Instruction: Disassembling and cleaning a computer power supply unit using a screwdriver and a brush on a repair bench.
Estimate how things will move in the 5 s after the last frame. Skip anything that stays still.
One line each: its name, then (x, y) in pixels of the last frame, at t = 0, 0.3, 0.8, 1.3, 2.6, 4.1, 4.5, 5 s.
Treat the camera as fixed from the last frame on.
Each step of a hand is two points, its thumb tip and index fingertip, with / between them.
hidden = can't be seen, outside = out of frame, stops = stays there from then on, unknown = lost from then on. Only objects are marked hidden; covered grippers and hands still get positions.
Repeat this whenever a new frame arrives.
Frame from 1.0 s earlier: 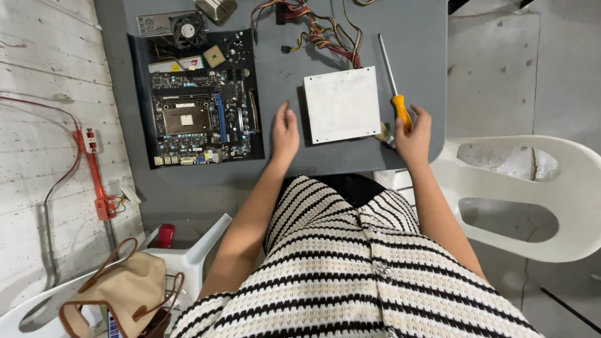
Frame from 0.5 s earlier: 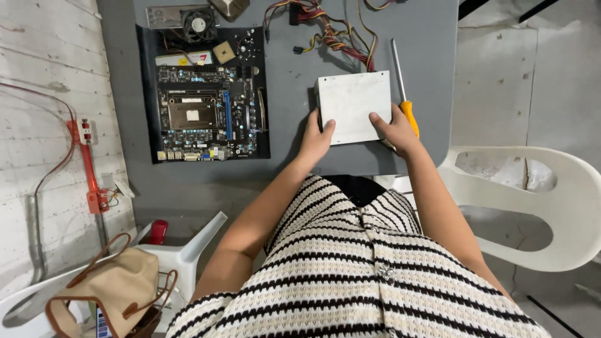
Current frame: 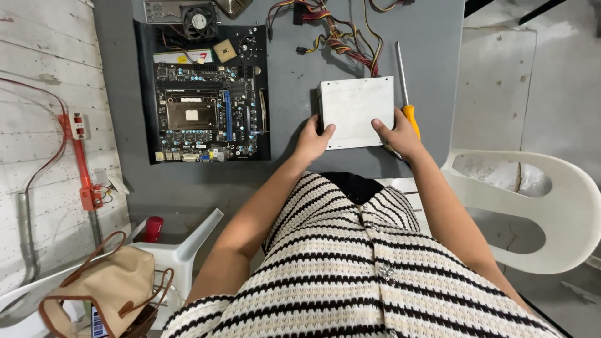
gray power supply unit with cables: (357, 113) (358, 111) (363, 112) (353, 112) (371, 105) (319, 101) (325, 103) (364, 121)
left hand: (335, 124)/(318, 117) (335, 121)/(317, 114) (337, 80)/(320, 49) (311, 90)/(318, 84) (372, 120)/(344, 89) (283, 112)/(296, 107) (289, 112)/(296, 102) (342, 125)/(329, 99)
right hand: (370, 118)/(384, 109) (370, 116)/(384, 108) (397, 90)/(432, 61) (373, 91)/(379, 98) (409, 94)/(409, 90) (415, 118)/(408, 118) (400, 122)/(385, 108) (392, 118)/(391, 112)

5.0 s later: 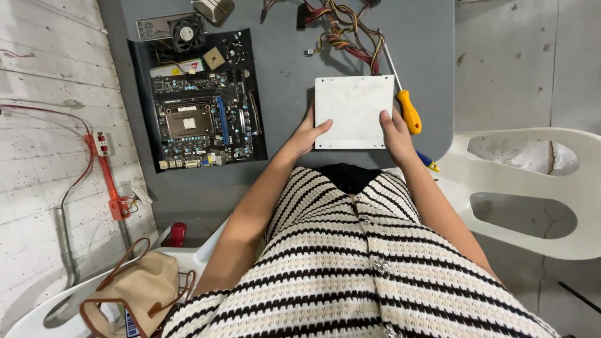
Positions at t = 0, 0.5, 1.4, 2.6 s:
yellow-handled screwdriver: (402, 92) (400, 79) (457, 68) hidden
left hand: (333, 118)/(320, 95) (295, 81)/(289, 73) (300, 78)/(298, 75) (317, 74)/(315, 52)
right hand: (378, 106)/(382, 100) (397, 97)/(397, 89) (480, 81)/(497, 81) (383, 97)/(399, 75)

